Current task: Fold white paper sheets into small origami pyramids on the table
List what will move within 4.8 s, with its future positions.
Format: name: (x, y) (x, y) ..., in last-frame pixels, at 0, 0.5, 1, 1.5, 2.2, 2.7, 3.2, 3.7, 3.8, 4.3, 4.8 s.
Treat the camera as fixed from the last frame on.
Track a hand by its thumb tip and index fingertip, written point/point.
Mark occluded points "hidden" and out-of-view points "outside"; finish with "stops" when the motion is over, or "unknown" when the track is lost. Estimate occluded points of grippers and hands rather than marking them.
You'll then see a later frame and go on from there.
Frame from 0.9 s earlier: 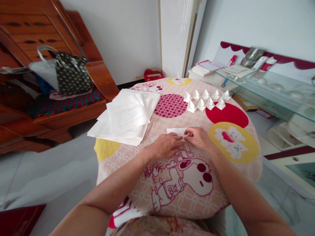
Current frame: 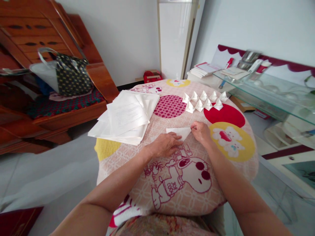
folded white paper: (180, 132) (179, 131) (180, 131) (180, 132) (181, 132) (181, 132) (180, 132) (180, 131) (180, 131) (180, 133) (181, 140)
left hand: (177, 149)/(182, 146) (181, 148)/(183, 142) (180, 147)/(181, 146) (180, 148)/(181, 146) (177, 143)/(179, 140) (174, 136)/(176, 131) (175, 136)/(174, 129) (175, 135)/(174, 126) (174, 135)/(173, 127) (176, 140)/(176, 135) (175, 146)/(178, 141)
right hand: (193, 129)/(190, 129) (190, 136)/(185, 133) (190, 135)/(185, 133) (191, 135)/(187, 135) (192, 133)/(190, 134) (184, 134)/(190, 133) (184, 135)/(190, 131) (184, 136)/(188, 129) (183, 136)/(188, 128) (185, 136)/(186, 125) (185, 140)/(185, 135)

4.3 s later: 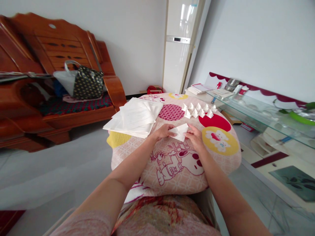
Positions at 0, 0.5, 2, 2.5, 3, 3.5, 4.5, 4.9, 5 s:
folded white paper: (179, 132) (180, 137) (179, 140) (179, 141) (180, 141) (180, 143) (180, 142) (182, 140) (182, 140)
left hand: (176, 136)/(176, 133) (175, 141)/(177, 138) (172, 139)/(172, 135) (174, 140)/(176, 135) (175, 139)/(177, 137) (175, 139)/(178, 140) (175, 140)/(178, 141) (177, 142)/(177, 144) (178, 142)/(178, 144)
right hand: (184, 133)/(185, 127) (183, 136)/(183, 133) (185, 140)/(182, 135) (182, 140)/(180, 135) (183, 140)/(180, 137) (183, 140)/(181, 144) (184, 141)/(182, 144) (191, 133)/(190, 133) (188, 134)/(187, 134)

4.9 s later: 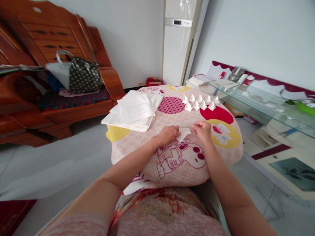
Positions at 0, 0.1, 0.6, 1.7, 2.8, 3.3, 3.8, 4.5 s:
left hand: (177, 136)/(177, 138) (178, 136)/(178, 137) (177, 136)/(178, 139) (173, 130)/(176, 128) (171, 129)/(175, 126) (175, 132)/(173, 131) (176, 127)/(175, 129) (172, 135)/(171, 137)
right hand: (191, 126)/(190, 126) (188, 127)/(187, 127) (182, 132)/(181, 132) (182, 135)/(180, 133) (181, 135)/(180, 133) (183, 132)/(182, 129) (187, 127)/(184, 129) (183, 136)/(179, 139)

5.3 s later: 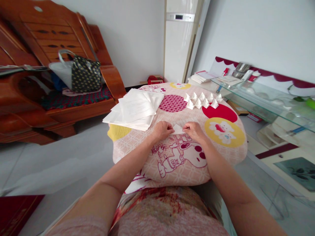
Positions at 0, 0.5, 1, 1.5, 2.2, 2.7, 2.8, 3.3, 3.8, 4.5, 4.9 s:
left hand: (172, 130)/(171, 132) (172, 132)/(171, 132) (172, 132)/(170, 132) (174, 134)/(181, 134) (175, 134)/(183, 135) (174, 134)/(184, 135) (174, 134)/(183, 135) (173, 134)/(183, 135) (172, 134)/(182, 136) (171, 133)/(180, 136) (172, 135)/(178, 138)
right hand: (184, 130)/(183, 132) (184, 131)/(183, 132) (184, 131)/(183, 132) (183, 130)/(182, 132) (185, 130)/(183, 131) (184, 130)/(183, 130) (185, 130)/(183, 130) (185, 128)/(182, 128) (184, 131)/(183, 130) (192, 131)/(190, 131) (182, 132)/(179, 132)

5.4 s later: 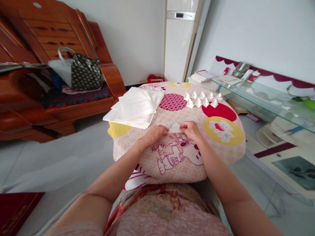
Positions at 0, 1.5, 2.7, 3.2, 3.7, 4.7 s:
folded white paper: (175, 128) (181, 124) (182, 124) (183, 119) stops
left hand: (163, 134)/(168, 137) (178, 114)/(174, 122) (179, 119)/(179, 119) (179, 119)/(178, 119) (180, 120)/(178, 117) (177, 120)/(180, 119)
right hand: (182, 130)/(179, 130) (179, 127)/(181, 128) (184, 120)/(183, 126) stops

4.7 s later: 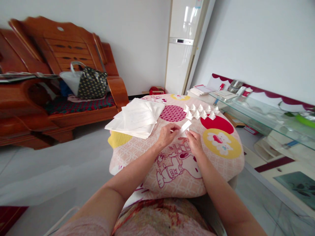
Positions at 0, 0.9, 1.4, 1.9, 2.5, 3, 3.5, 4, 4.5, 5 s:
folded white paper: (184, 129) (183, 132) (185, 130) (183, 129) (182, 137) (182, 139) stops
left hand: (177, 131)/(180, 130) (177, 132)/(179, 132) (179, 134)/(182, 132) (180, 131)/(180, 133) (181, 134)/(180, 137) (182, 135)/(180, 138) (188, 140)/(185, 134) (184, 135)/(181, 137) (184, 133)/(182, 136) (185, 133)/(180, 136)

